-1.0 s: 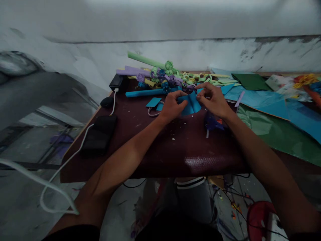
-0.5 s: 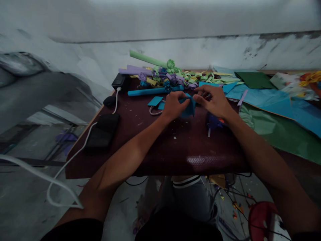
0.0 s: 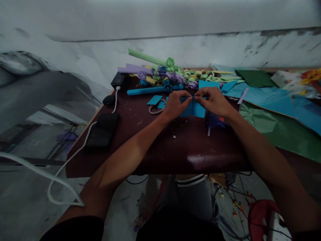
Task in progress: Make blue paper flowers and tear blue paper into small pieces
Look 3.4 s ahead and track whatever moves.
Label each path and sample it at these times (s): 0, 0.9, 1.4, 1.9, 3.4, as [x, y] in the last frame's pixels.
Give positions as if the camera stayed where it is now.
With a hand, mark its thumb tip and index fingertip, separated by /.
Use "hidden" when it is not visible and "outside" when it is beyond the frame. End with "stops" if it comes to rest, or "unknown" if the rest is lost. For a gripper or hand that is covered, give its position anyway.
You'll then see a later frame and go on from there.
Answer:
small blue paper piece: [188, 108] [185, 102] [182, 97] [184, 92] [156, 91]
small blue paper piece: [199, 109] [197, 104] [195, 99] [199, 94] hidden
left hand: [192, 97]/[191, 99] [193, 90]/[181, 100] [187, 84]/[182, 96] [188, 90]/[185, 93] [161, 96]/[157, 92]
right hand: [194, 99]/[195, 101] [194, 92]/[200, 98] [193, 95]/[200, 96] [196, 96]/[204, 93] [195, 98]/[200, 97]

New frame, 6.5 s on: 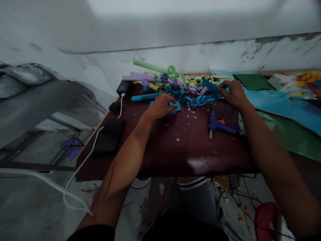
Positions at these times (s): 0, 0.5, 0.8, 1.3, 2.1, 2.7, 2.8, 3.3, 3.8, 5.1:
blue paper rectangle: [205, 93] [198, 96] [201, 98] [196, 104] [197, 101] [196, 101] [196, 101] [201, 112] [203, 120] [201, 115]

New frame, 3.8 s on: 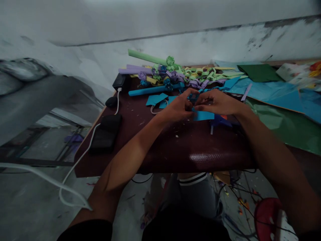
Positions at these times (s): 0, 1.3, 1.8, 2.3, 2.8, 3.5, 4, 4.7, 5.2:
blue paper rectangle: [204, 115] [201, 109] [201, 103] [200, 102] [205, 110] [201, 107] [191, 95] [196, 93] [198, 99]
right hand: [194, 111]/[200, 111] [202, 104]/[210, 106] [203, 103]/[214, 104] [203, 103]/[215, 103] [197, 106]/[203, 105] [196, 103]/[201, 103] [208, 91]/[213, 92] [195, 95]/[207, 97] [194, 94]/[205, 97]

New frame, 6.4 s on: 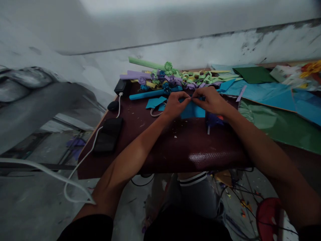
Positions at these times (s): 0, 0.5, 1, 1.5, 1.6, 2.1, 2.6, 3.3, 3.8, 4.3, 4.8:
blue paper rectangle: [196, 110] [194, 106] [194, 102] [195, 97] [196, 93] [206, 79] [204, 81] [202, 86] [202, 87] stops
small blue paper square: hidden hidden hidden [180, 97] [181, 92] [157, 79] [151, 93] [146, 100] hidden hidden hidden
left hand: [191, 98]/[190, 101] [193, 93]/[182, 103] [189, 91]/[185, 99] unknown
right hand: [193, 101]/[194, 102] [192, 97]/[198, 99] [190, 97]/[200, 103] [193, 97]/[204, 101] [194, 95]/[205, 98] [203, 82]/[214, 90] [200, 87]/[212, 92] [200, 92]/[211, 96] [199, 94]/[212, 96] [199, 94]/[211, 97] [199, 94]/[208, 98]

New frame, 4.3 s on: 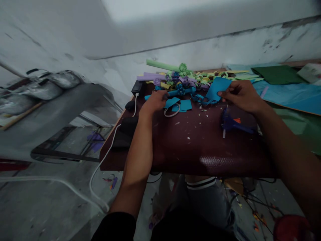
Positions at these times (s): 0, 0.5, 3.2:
blue paper rectangle: [218, 89] [218, 90] [210, 100]
right hand: [215, 96]/[228, 99] [216, 96]/[226, 100] [213, 103]/[223, 105]

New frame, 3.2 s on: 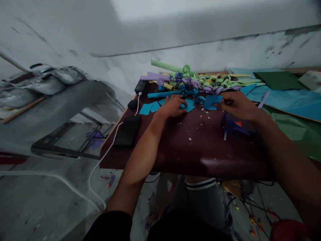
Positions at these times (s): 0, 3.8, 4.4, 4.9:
large blue paper sheet: [294, 102] hidden [278, 91] hidden
blue paper rectangle: [213, 102] [202, 128] stops
left hand: [186, 112]/[187, 106] [205, 105]/[205, 85] [207, 112]/[207, 89] [209, 105]/[209, 86]

